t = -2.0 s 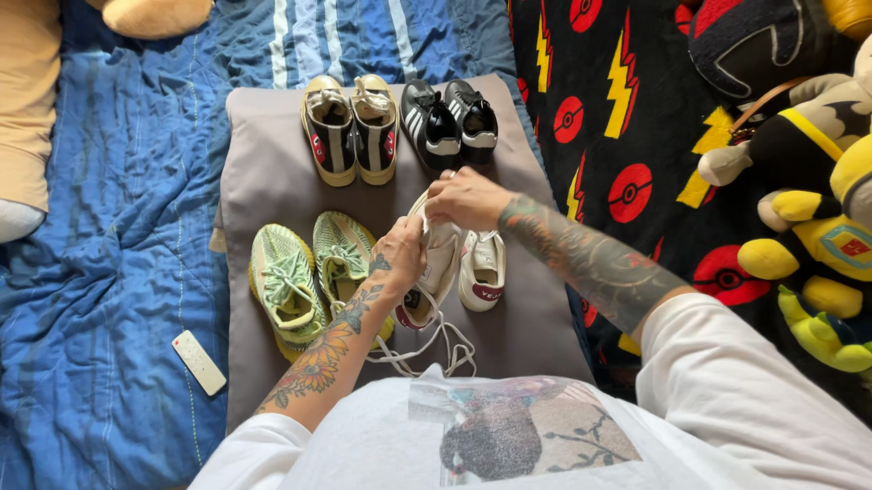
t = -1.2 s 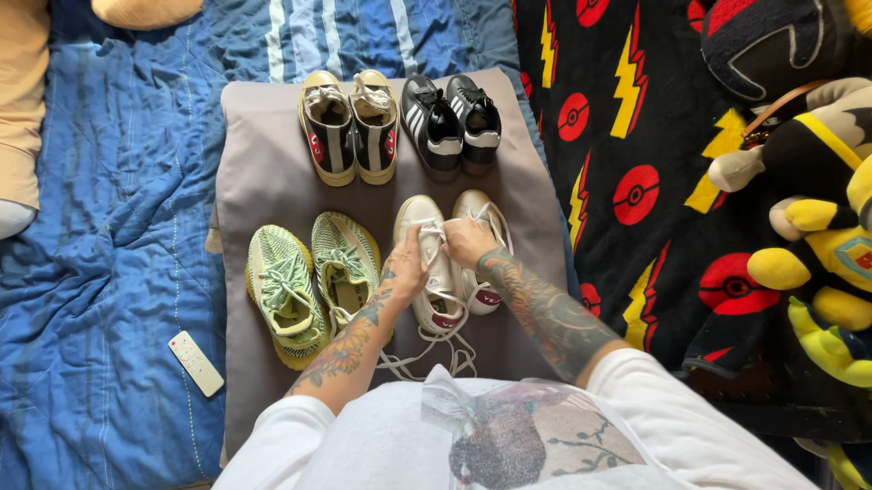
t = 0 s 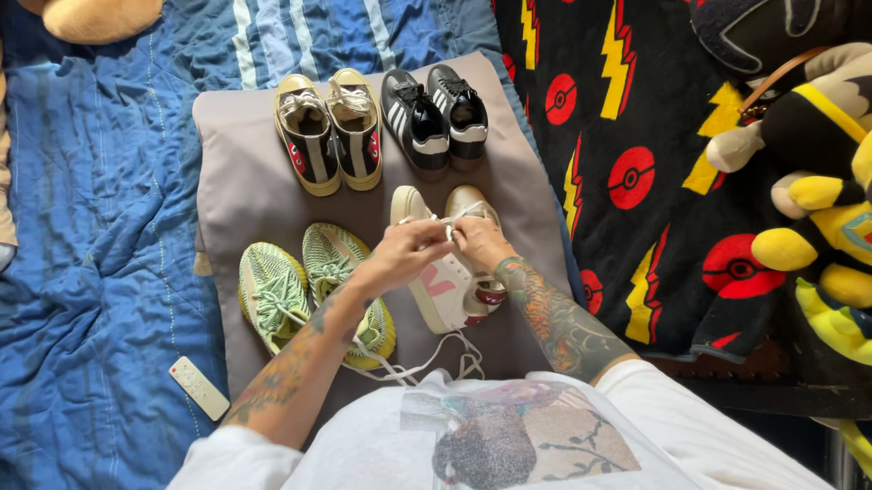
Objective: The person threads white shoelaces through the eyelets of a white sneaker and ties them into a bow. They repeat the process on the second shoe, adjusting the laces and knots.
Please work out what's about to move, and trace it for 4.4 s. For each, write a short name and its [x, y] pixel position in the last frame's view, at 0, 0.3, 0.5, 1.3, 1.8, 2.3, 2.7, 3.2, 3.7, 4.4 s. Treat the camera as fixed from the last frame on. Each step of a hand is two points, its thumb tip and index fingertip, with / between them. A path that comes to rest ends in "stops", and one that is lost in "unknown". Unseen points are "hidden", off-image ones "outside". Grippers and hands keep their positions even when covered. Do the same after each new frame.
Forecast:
white sneaker with pink logo: [431, 269] [429, 266] [431, 270] [425, 265] [438, 239] [427, 263] [424, 266] [428, 267] [426, 263] [432, 269]
white shoelace: [451, 225] [428, 229] [432, 234] [409, 260] [443, 308] [415, 233] [417, 238] [413, 238] [421, 231] [427, 247]
left hand: [445, 248]/[446, 241] [422, 246]/[407, 226] [428, 234]/[420, 241] [425, 247]/[410, 240] [470, 361]/[477, 357] [417, 248]/[402, 242] [407, 241]/[391, 219] [409, 240]/[399, 224] [408, 245]/[392, 223] [418, 244]/[405, 226]
right hand: [447, 230]/[447, 228] [437, 239]/[436, 236] [436, 245]/[437, 240] [435, 245]/[439, 242] [456, 226]/[459, 226] [430, 232]/[419, 225] [427, 250]/[417, 236] [417, 239]/[414, 236] [425, 234]/[422, 224] [437, 261]/[441, 249]

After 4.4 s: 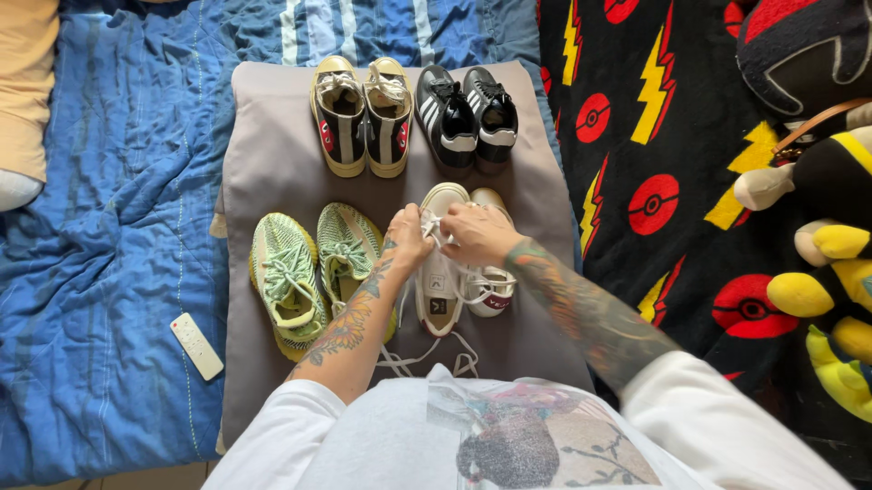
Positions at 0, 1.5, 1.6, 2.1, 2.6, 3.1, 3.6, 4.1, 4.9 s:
white sneaker with pink logo: [440, 261] [426, 286] [431, 282] [429, 275] [450, 277] [443, 261] [440, 281] [447, 284] [451, 278]
white shoelace: [440, 237] [429, 254] [436, 237] [438, 236] [439, 239] [452, 216] [437, 231] [442, 241] [449, 224]
left hand: [429, 234]/[419, 215] [417, 243]/[415, 191] [422, 242]/[421, 193] [428, 225]/[424, 227] [432, 226]/[436, 246] [426, 193]/[434, 208] [436, 237]/[434, 229] [445, 264]/[443, 257] [448, 231]/[443, 228]
right hand: [448, 251]/[453, 240] [427, 250]/[431, 245] [433, 237]/[440, 231] [441, 247]/[448, 240] [457, 238]/[462, 237] [468, 233]/[465, 229] [446, 246]/[452, 246] [457, 249]/[460, 254] [454, 238]/[454, 235]

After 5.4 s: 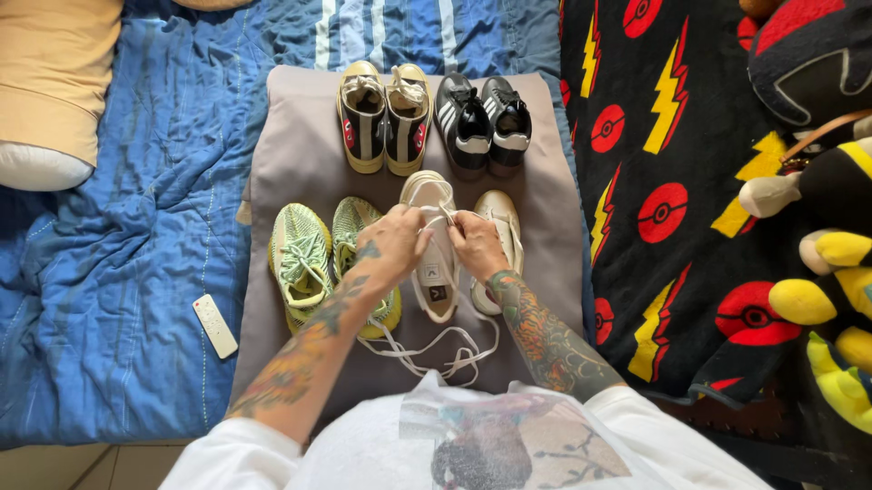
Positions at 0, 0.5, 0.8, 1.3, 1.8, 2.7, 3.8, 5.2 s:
white sneaker with pink logo: [432, 248] [432, 247] [421, 240] [438, 242] [437, 208] [400, 261] [429, 272] [430, 300]
white shoelace: [436, 214] [456, 258] [432, 268] [453, 243] [459, 179] [815, 31] [501, 269] [529, 162]
left hand: [430, 233]/[419, 225] [458, 337]/[458, 335] [454, 342]/[457, 342] [446, 247]/[433, 200] [449, 230]/[455, 172] [441, 170]/[427, 129] [424, 277]/[414, 269] [149, 62]/[167, 90]
right hand: [449, 224]/[450, 219] [457, 233]/[458, 232] [447, 230]/[450, 235] [454, 206]/[464, 206] [468, 158]/[464, 162] [543, 108]/[522, 71] [450, 287]/[461, 292] [673, 182]/[660, 185]

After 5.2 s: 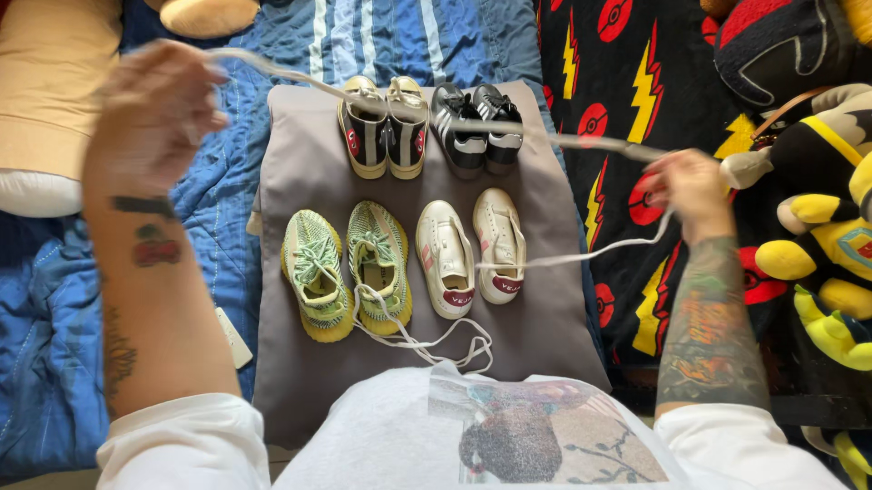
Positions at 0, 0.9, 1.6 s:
white shoelace: [525, 132] [485, 230] [507, 231]
left hand: [201, 54]/[215, 77] [434, 219]/[413, 199] [412, 216]/[410, 217]
right hand: [652, 150]/[641, 155] [438, 202]/[439, 202] [416, 215]/[421, 217]

